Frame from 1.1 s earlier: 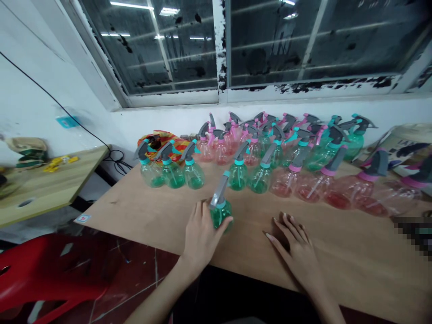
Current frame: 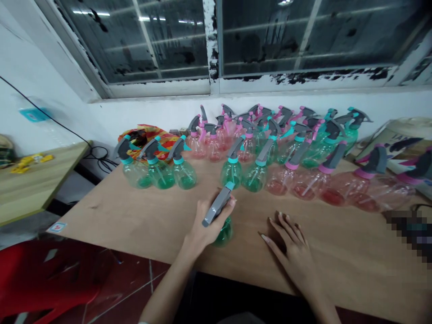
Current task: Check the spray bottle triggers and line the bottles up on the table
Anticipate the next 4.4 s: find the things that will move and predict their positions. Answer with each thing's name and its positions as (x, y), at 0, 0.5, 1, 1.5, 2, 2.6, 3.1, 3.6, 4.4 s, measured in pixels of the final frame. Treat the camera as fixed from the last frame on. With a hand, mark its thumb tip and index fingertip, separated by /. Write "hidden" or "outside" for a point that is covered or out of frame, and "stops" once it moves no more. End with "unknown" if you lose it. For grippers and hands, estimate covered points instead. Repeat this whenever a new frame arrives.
left hand: (232, 201)/(233, 203) (227, 209)/(236, 193) (226, 209)/(232, 190) (229, 209)/(232, 205) (228, 211)/(235, 191) (228, 212)/(237, 199) (231, 208)/(235, 193) (231, 204)/(231, 185) (233, 196)/(231, 198)

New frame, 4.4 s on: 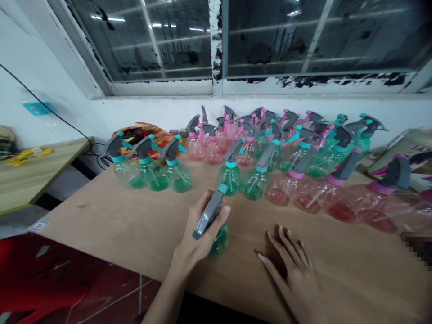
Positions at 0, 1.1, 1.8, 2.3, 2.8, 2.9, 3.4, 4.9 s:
green spray bottle with grey trigger head: (215, 225) (215, 226) (216, 224) (216, 226) (210, 227) (207, 216) (201, 181) (203, 174)
left hand: (226, 206)/(224, 208) (228, 212)/(231, 199) (234, 210)/(231, 194) (233, 220)/(220, 192) (212, 222)/(208, 210) (208, 211)/(204, 202) (203, 177)/(197, 167) (237, 180)/(238, 168)

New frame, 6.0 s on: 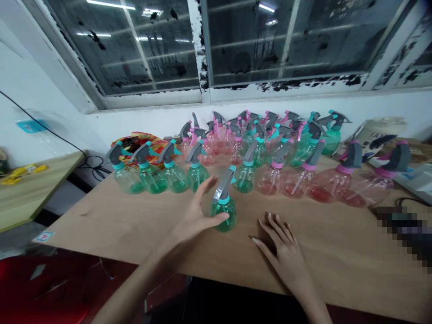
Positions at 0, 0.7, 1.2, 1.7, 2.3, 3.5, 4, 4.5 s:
left hand: (227, 216)/(215, 178) (232, 199)/(240, 187) (236, 197)/(241, 191) (234, 198)/(237, 186) (237, 196)/(238, 194) (237, 195)/(238, 187) (237, 196)/(240, 187) (236, 196)/(239, 180)

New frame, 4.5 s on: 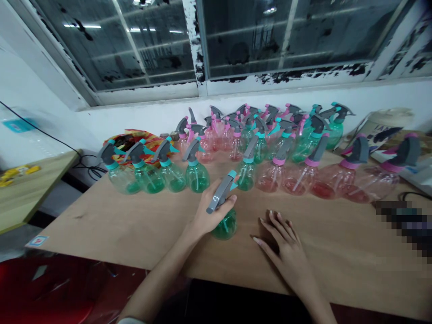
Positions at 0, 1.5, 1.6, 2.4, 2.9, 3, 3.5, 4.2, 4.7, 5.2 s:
green spray bottle with grey trigger head: (223, 210) (223, 210) (224, 210) (225, 210) (223, 208) (224, 211) (220, 200) (221, 172) stops

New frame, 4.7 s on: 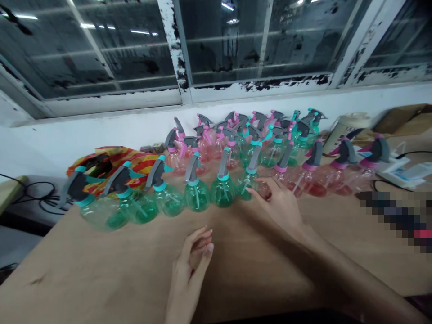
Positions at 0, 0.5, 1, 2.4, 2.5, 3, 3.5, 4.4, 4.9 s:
pale green spray bottle with grey trigger head: (248, 180) (250, 179) (255, 209) (264, 261) (265, 260) (264, 254) (262, 247) stops
left hand: (208, 246)/(205, 232) (214, 249)/(210, 233) (246, 245)/(235, 221) (270, 240)/(273, 240) (271, 240)/(276, 234) (267, 235)/(269, 217) (266, 229)/(273, 212) (270, 227)/(273, 209) (271, 227)/(272, 210)
right hand: (249, 189)/(256, 181) (244, 182)/(256, 171) (252, 218)/(262, 204) (279, 254)/(282, 222) stops

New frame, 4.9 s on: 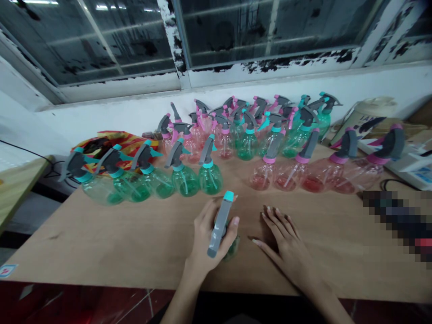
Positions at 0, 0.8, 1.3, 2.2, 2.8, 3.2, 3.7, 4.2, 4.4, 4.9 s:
pale green spray bottle with grey trigger head: (225, 234) (227, 231) (228, 227) (228, 227) (228, 227) (228, 227) (229, 230) (238, 236) (239, 232) (238, 186)
left hand: (235, 217)/(239, 201) (236, 214)/(238, 200) (238, 212)/(238, 197) (239, 211)/(241, 198) (238, 212)/(240, 198) (239, 209)/(238, 206) (246, 216)/(243, 199) (263, 242)/(245, 202) (254, 251)/(229, 197) (197, 241)/(193, 222)
right hand: (257, 242)/(263, 212) (258, 242)/(263, 212) (258, 241)/(263, 213) (257, 242)/(263, 214) (257, 242)/(263, 213) (257, 243)/(263, 215) (258, 267)/(255, 232) (231, 264)/(237, 228) (237, 249)/(240, 222) (233, 195)/(248, 181)

